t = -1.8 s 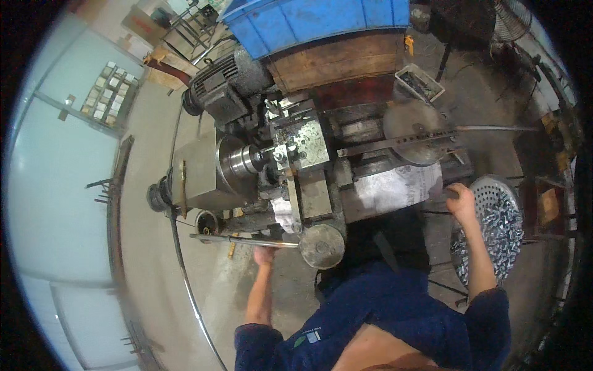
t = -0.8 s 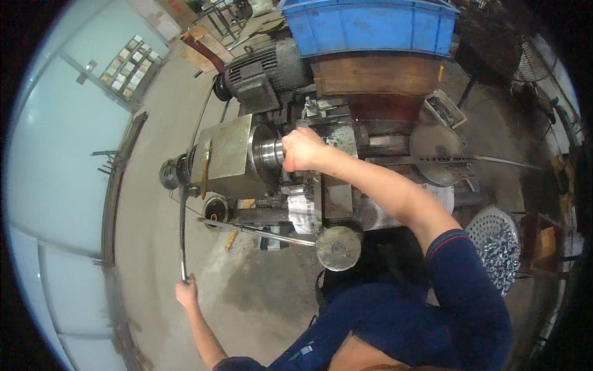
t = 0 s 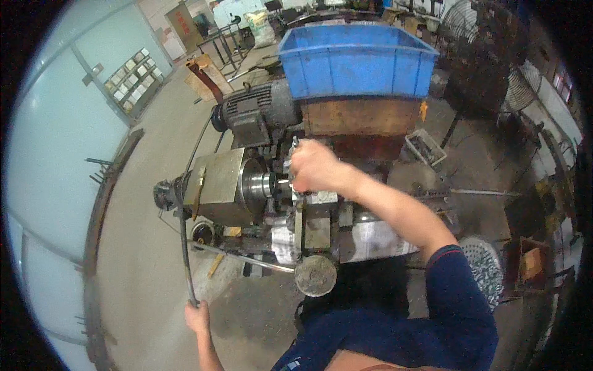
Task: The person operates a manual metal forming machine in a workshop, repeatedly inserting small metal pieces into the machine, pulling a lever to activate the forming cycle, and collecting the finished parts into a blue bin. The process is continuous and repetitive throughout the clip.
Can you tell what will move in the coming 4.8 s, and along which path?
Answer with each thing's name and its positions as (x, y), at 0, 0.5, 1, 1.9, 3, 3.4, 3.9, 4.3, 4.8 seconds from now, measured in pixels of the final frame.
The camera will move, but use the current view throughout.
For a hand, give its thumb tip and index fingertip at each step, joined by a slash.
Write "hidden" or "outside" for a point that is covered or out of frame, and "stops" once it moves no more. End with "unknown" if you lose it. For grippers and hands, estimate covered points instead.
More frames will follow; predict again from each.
long curved steel lever: (189, 278) (187, 258) (187, 258) (187, 258) (193, 295) (188, 298) (167, 294) (161, 289) (161, 285)
small metal sleeve: hidden hidden (467, 269) (468, 250) (279, 179) (278, 175) (281, 169) (291, 169) (286, 173)
left hand: (203, 301)/(196, 303) (218, 272)/(209, 262) (258, 241)/(255, 240) (264, 242)/(261, 242) (206, 312)/(199, 313) (195, 312)/(189, 312) (169, 312)/(166, 308) (164, 308)/(160, 303) (163, 309)/(157, 301)
right hand: (305, 178)/(305, 170) (369, 127)/(361, 101) (463, 274)/(464, 271) (472, 258)/(466, 249) (282, 187)/(283, 181) (279, 178)/(284, 174) (290, 179)/(291, 177) (298, 175)/(297, 175) (292, 181)/(293, 179)

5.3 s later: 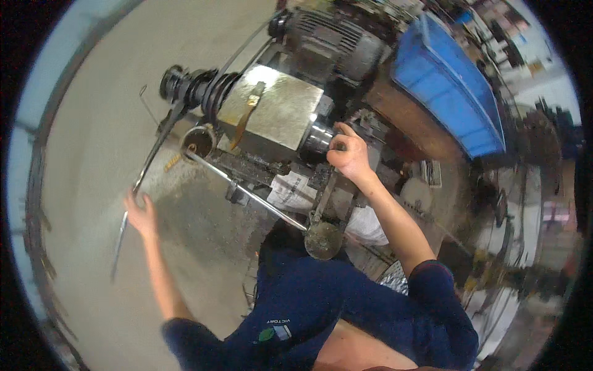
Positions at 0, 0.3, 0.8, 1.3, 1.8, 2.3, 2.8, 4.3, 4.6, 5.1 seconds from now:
long curved steel lever: (140, 183) (148, 216) (148, 216) (148, 216) (148, 216) (148, 216) (148, 216) (148, 216) (148, 216) (177, 207)
short chrome lever with round hub: (252, 195) (252, 195) (252, 195) (252, 195) (241, 191) (237, 195) (249, 198) (258, 201) stops
steel feed lever on large disc: (451, 237) (451, 237) (451, 237) (447, 233) (416, 269) (404, 271) (442, 237) (447, 239) stops
left hand: (141, 199)/(136, 193) (236, 195)/(230, 188) (220, 193)/(217, 189) (222, 191)/(216, 188) (226, 181)/(223, 180) (228, 181)/(226, 182) (238, 180)/(232, 185) (229, 199)/(224, 196) (141, 198)/(136, 196) (173, 245)/(174, 250)
right hand: (335, 152)/(336, 146) (379, 207)/(382, 198) (413, 256)/(415, 251) (438, 235)/(444, 228) (407, 264)/(410, 265) (397, 271)/(399, 271) (434, 235)/(440, 232) (382, 195)/(383, 180) (328, 163)/(325, 155) (326, 158)/(326, 151)

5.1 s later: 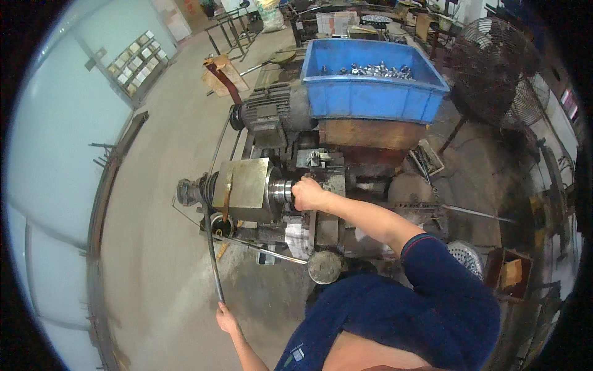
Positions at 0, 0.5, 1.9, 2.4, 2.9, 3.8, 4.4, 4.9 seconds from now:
long curved steel lever: (216, 274) (211, 253) (202, 249) (210, 264) (214, 266) (224, 276) (198, 274) (192, 269)
small metal sleeve: hidden hidden (430, 269) (432, 268) (324, 199) (300, 187) (296, 187) (305, 185)
left hand: (221, 302)/(225, 308) (221, 273)/(220, 275) (211, 273)/(212, 277) (217, 276)/(215, 281) (219, 277)/(218, 280) (223, 293)/(221, 293) (198, 289)/(196, 288) (184, 284)/(183, 281)
right hand: (303, 203)/(304, 197) (373, 109)/(367, 77) (424, 272)/(427, 274) (432, 270)/(436, 270) (340, 220)/(331, 208) (302, 194)/(306, 190) (298, 193)/(301, 189) (304, 192)/(307, 188)

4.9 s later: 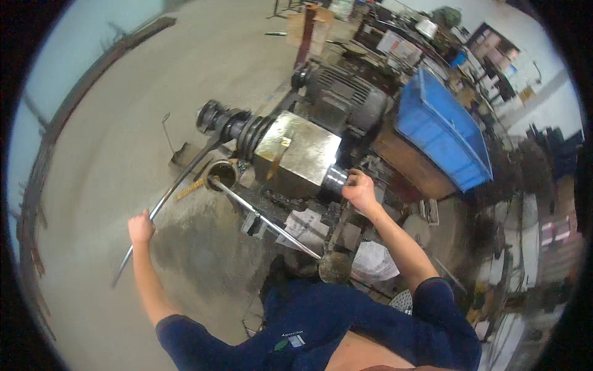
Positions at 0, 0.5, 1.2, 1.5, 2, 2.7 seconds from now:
long curved steel lever: (159, 206) (149, 219) stops
short chrome lever with round hub: (271, 224) (271, 224) (271, 224) (259, 224) (246, 220) (249, 223)
steel feed lever on large disc: (447, 271) (447, 271) (441, 270) (424, 289) (407, 301) (445, 268)
left hand: (145, 221)/(144, 217) (246, 231)/(240, 225) (230, 211)/(227, 211) (245, 207)/(241, 209) (239, 206)/(234, 208) (230, 212)/(230, 218)
right hand: (345, 187)/(347, 184) (403, 253)/(404, 248) (433, 271)/(437, 266) (420, 285)/(422, 285) (401, 298)/(403, 300) (423, 269)/(436, 260)

